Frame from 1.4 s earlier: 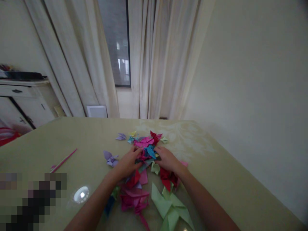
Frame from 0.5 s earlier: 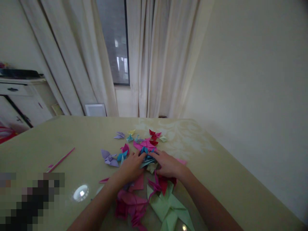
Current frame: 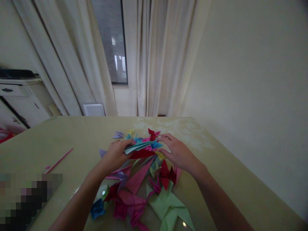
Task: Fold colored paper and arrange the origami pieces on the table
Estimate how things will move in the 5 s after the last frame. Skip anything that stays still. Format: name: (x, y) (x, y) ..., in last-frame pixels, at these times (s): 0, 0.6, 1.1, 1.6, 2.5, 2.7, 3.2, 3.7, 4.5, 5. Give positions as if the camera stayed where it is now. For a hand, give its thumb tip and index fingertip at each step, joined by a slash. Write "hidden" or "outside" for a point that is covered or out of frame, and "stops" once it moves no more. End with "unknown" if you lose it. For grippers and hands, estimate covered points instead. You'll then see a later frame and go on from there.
pile of colorful origami pieces: (141, 164) (140, 161) (139, 160) (134, 167) (141, 156) (134, 157) (137, 160) (134, 164) (133, 167) (132, 165)
light green paper pinwheel: (170, 207) (170, 207) (170, 207) (177, 208) (141, 160) (145, 173) (131, 149) (136, 165) (144, 174) (156, 184)
left hand: (130, 151)/(137, 148) (142, 159)/(140, 157) (132, 150)/(133, 148) outside/(187, 209) (138, 165)/(144, 148) (135, 192)/(150, 160) (136, 152)/(135, 140) (132, 175)/(138, 153) (120, 153)/(125, 138) (124, 223)/(125, 177)
right hand: (159, 148)/(155, 141) (156, 178)/(146, 161) (158, 155)/(155, 144) unknown

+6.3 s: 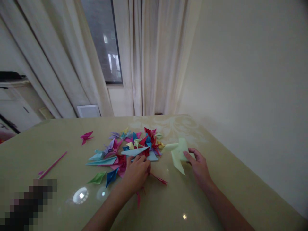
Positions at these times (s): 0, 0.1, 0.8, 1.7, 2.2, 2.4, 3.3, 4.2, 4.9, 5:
pink folded paper triangle: (158, 178) (162, 173) (167, 164) (176, 161) (167, 179) (165, 179) (175, 169) (165, 188) (165, 185) (164, 186)
light blue folded paper triangle: (135, 151) (135, 151) (141, 150) (154, 148) (157, 153) (158, 155) (173, 168) (165, 181) (164, 179) hidden
pink folded paper triangle: hidden hidden hidden hidden (128, 175) (128, 175) (128, 175) (130, 176) (132, 169) (131, 161)
left hand: (145, 170)/(149, 170) (147, 168)/(152, 170) (136, 155)/(139, 151) (152, 156)/(149, 155) (164, 164)/(172, 162) (162, 165)/(169, 163) (175, 175)/(179, 191) (131, 171)/(130, 170) (130, 164)/(131, 164) (133, 154)/(131, 155)
right hand: (184, 151)/(185, 150) (186, 150)/(188, 148) (174, 161)/(173, 167) (179, 166)/(180, 170) (168, 190)/(164, 184) (167, 189)/(161, 182) (174, 166)/(171, 158) (175, 165)/(174, 168) stops

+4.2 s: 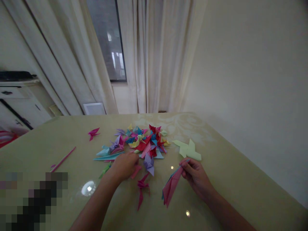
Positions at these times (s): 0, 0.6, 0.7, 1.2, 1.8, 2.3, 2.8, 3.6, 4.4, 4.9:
pink folded paper triangle: (172, 185) (171, 182) (171, 182) (163, 198) (173, 151) (162, 176) (163, 159) (179, 156) (177, 158) (177, 158)
light blue folded paper triangle: (171, 178) (170, 176) hidden hidden hidden (159, 164) (160, 166) (184, 155) (183, 157) (183, 157)
pink folded paper triangle: (136, 171) (139, 165) (138, 157) (168, 164) (157, 166) (160, 174) (163, 156) hidden hidden hidden
light green folded paper triangle: hidden hidden hidden hidden hidden hidden hidden hidden (139, 145) (146, 151)
left hand: (137, 167)/(136, 166) (136, 160)/(137, 161) (139, 150)/(138, 152) (180, 168)/(177, 160) (156, 146)/(157, 147) (154, 149)/(164, 156) (170, 159)/(169, 165) (135, 153)/(135, 155) (128, 142)/(131, 141) (136, 150)/(139, 151)
right hand: (182, 163)/(181, 166) (182, 160)/(179, 165) (182, 161)/(180, 166) (177, 178)/(176, 176) (190, 164)/(191, 165) (169, 188)/(166, 183) (163, 197)/(163, 194) (178, 165)/(177, 167) (180, 161)/(177, 168) (179, 161)/(177, 169)

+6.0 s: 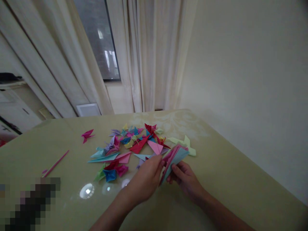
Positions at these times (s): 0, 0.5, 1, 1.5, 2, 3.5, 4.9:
pink folded paper triangle: (171, 157) (177, 153) (181, 165) (180, 167) (178, 182) (174, 161) (172, 176)
light blue folded paper triangle: (176, 159) (182, 155) (182, 169) (182, 172) (179, 184) (181, 157) (177, 168)
light green folded paper triangle: (166, 155) hidden hidden hidden (176, 175) hidden hidden
lavender folded paper: (156, 155) (156, 155) (156, 155) (156, 155) (156, 155) (152, 139) (159, 151)
left hand: (164, 159)/(164, 167) (172, 167)/(175, 173) (172, 178)/(171, 178) (177, 175)/(171, 177) (168, 182)/(171, 176) (153, 147)/(147, 141) (165, 155)/(169, 159)
right hand: (171, 166)/(168, 168) (173, 163)/(171, 163) (193, 152)/(180, 149) (196, 157)/(175, 157) (182, 165)/(179, 173) (181, 154)/(181, 157) (174, 161)/(173, 155)

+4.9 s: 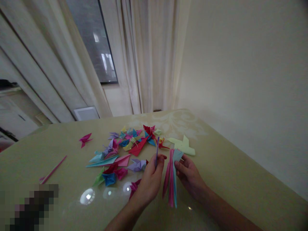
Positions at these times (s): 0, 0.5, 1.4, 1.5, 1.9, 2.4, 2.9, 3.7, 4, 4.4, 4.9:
light blue folded paper triangle: (176, 168) (175, 162) (180, 173) (180, 172) (176, 172) hidden hidden hidden hidden (164, 190) (164, 197)
lavender folded paper: (157, 152) (170, 162) (171, 171) (170, 169) (177, 165) (177, 167) (181, 179) (178, 183) (176, 170) (174, 166) (176, 171)
left hand: (164, 156)/(167, 159) (170, 176)/(174, 179) (179, 189)/(170, 175) (180, 189)/(169, 173) (167, 169)/(170, 167) (164, 162)/(166, 166) (164, 173)/(164, 170) (162, 177)/(165, 172) (162, 173)/(163, 169) (166, 175)/(168, 167) (167, 178)/(169, 172)
right hand: (173, 162)/(172, 156) (176, 160)/(172, 150) (174, 176)/(178, 172) (176, 172)/(179, 169) (181, 167)/(184, 166) (180, 169)/(181, 167) (182, 173)/(177, 172) (183, 175)/(174, 172) (179, 173)/(175, 174) (175, 179)/(170, 163) (178, 178)/(171, 165)

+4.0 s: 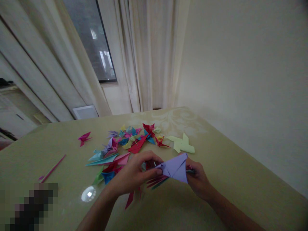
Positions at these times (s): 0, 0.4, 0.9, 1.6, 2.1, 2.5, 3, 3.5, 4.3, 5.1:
light blue folded paper triangle: hidden (163, 187) (164, 195) (163, 197) (162, 193) (165, 186) (168, 179) (165, 177) (163, 179) (174, 171)
lavender folded paper: (176, 168) (174, 164) (176, 169) (179, 174) (179, 166) (175, 161) (176, 157) (173, 157) (171, 159) (168, 153)
left hand: (162, 171)/(163, 167) (165, 174)/(167, 165) (166, 176)/(168, 171) (167, 176)/(168, 173) (163, 170)/(167, 162) (166, 179)/(164, 168) (169, 180)/(160, 167) (167, 175)/(158, 172) (163, 166)/(165, 160) (164, 160)/(163, 160)
right hand: (179, 171)/(175, 172) (175, 177)/(170, 161) (177, 176)/(171, 163) (179, 176)/(177, 170) (181, 171)/(178, 161) (181, 166)/(181, 161) (180, 163)/(180, 159) (179, 161)/(178, 159) (178, 162)/(177, 163) (181, 160)/(178, 158)

